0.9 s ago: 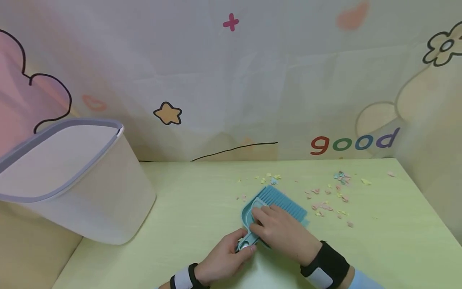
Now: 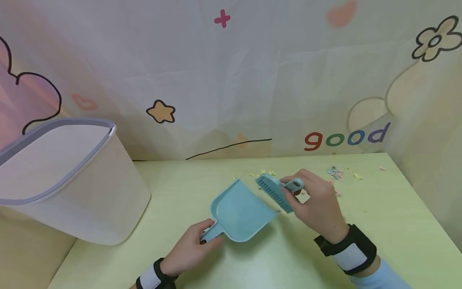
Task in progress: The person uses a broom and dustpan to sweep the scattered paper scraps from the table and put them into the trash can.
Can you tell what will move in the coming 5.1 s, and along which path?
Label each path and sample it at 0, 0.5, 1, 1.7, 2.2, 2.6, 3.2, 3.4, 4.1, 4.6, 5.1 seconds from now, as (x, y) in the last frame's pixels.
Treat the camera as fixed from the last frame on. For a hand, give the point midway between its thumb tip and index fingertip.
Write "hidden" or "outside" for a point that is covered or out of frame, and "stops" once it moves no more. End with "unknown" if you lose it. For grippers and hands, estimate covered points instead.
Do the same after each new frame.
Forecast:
light blue dustpan: (241, 214) (202, 226) (214, 229) (241, 230) (247, 231) (247, 229) (246, 229) (246, 229) (247, 229) stops
light blue hand brush: (276, 192) (259, 218) (270, 211) (300, 193) (281, 192) (279, 202) (273, 187) (275, 195) (297, 196) (284, 193) (280, 200)
colorful paper scraps: (334, 177) (334, 177) (334, 177) (334, 177) (334, 177) (334, 177) (334, 177) (270, 204) (271, 210) (269, 211) (252, 224)
left hand: (228, 230) (189, 241) (198, 243) (221, 242) (228, 242) (229, 235) stops
right hand: (282, 186) (271, 192) (282, 187) (304, 175) (283, 192) (284, 199) (286, 192) (286, 196) (298, 180) (286, 194) (286, 185)

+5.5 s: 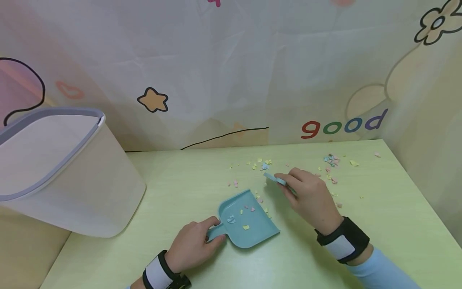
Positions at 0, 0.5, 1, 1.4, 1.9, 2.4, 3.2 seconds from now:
light blue hand brush: (275, 180) (267, 208) (285, 199) (279, 216) (285, 204) (285, 205) (280, 206)
colorful paper scraps: (250, 212) (241, 220) (238, 224) (237, 224) (234, 222) stops
right hand: (278, 181) (270, 194) (286, 182) (277, 194) (286, 184) stops

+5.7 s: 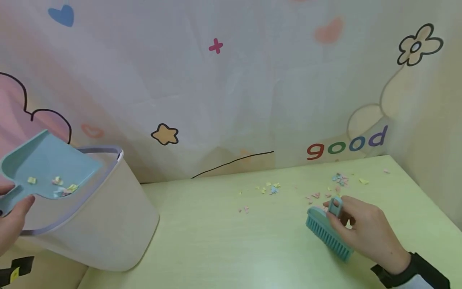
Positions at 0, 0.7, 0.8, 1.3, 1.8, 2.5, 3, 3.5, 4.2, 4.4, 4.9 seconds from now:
light blue dustpan: (48, 166) (60, 167) (62, 166) (66, 163) (139, 198) (215, 235) (198, 235) (212, 235) (243, 236) (249, 236) (261, 234)
light blue hand brush: (328, 231) (331, 231) (330, 230) (331, 230) (322, 225) (252, 180) (246, 201) (278, 219) (299, 196) (294, 199) (277, 207)
colorful paper scraps: (61, 188) (75, 188) (79, 187) (272, 187) (272, 187) (272, 187) (272, 187) (272, 187) (272, 187) (272, 187) (277, 219)
left hand: (30, 183) (48, 181) (47, 180) (48, 174) unknown
right hand: (325, 211) (329, 211) (329, 211) (328, 211) (323, 205) (261, 186) (260, 209) (300, 219) (300, 183) (294, 191) (281, 202)

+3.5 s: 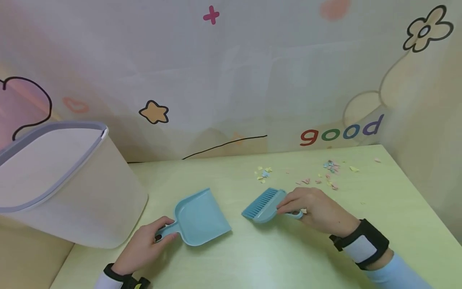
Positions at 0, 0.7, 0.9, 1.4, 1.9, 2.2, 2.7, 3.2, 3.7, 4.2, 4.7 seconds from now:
light blue dustpan: (200, 218) (231, 220) (238, 220) (249, 219) (249, 216) (247, 215) (243, 214) (241, 213) (246, 214) stops
light blue hand brush: (266, 206) (289, 184) (284, 187) (266, 194) (272, 170) (271, 180) (266, 177) (265, 192) (277, 182) (270, 188) (277, 192)
colorful paper scraps: (263, 173) (263, 173) (263, 173) (266, 206) (244, 235) (242, 233) (238, 231) (236, 231) (240, 232) (241, 232) (251, 223)
left hand: (186, 225) (213, 226) (219, 228) (231, 230) (233, 227) (231, 225) (227, 223) (224, 224) (228, 223) (231, 222) (232, 222)
right hand: (288, 206) (291, 172) (284, 179) (271, 190) (279, 173) (278, 181) (275, 180) (273, 188) (280, 180) (271, 185) (276, 178)

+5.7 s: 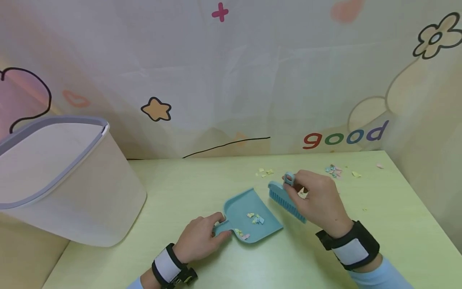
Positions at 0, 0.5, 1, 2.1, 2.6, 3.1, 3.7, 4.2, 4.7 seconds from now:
light blue dustpan: (250, 218) (249, 217) (248, 216) (129, 147) (79, 135) (32, 124) (42, 130) (50, 123) (60, 115)
light blue hand brush: (287, 199) (279, 215) (296, 208) (333, 226) (333, 226) (333, 226) (332, 225) stops
colorful paper scraps: (250, 224) (250, 224) (248, 224) (136, 171) (105, 167) (38, 157) (333, 195) stops
left hand: (232, 223) (231, 225) (230, 223) (112, 174) unknown
right hand: (285, 184) (278, 194) (302, 184) (334, 206) stops

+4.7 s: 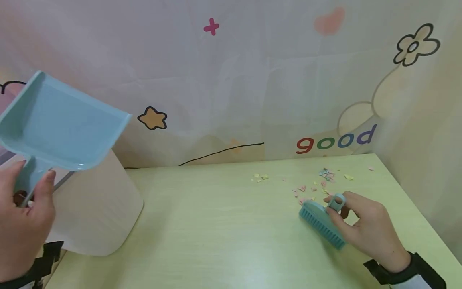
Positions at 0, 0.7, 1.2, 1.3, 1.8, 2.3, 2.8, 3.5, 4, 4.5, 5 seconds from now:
light blue dustpan: (60, 124) (200, 184) (226, 209) (227, 211) (229, 214) (236, 215) (240, 215) (241, 214) (239, 212) (238, 213) (243, 216)
light blue hand brush: (323, 222) (285, 176) (264, 168) (262, 171) (267, 179) (282, 175) (302, 169) (280, 173) (272, 173) (269, 192) (293, 176)
left hand: (56, 163) (184, 199) (209, 216) (211, 216) (213, 218) (219, 219) (224, 220) (224, 220) (223, 219) (223, 219) (226, 222)
right hand: (329, 207) (292, 170) (274, 167) (272, 170) (279, 185) (293, 177) (308, 162) (286, 174) (281, 177) (280, 191) (297, 167)

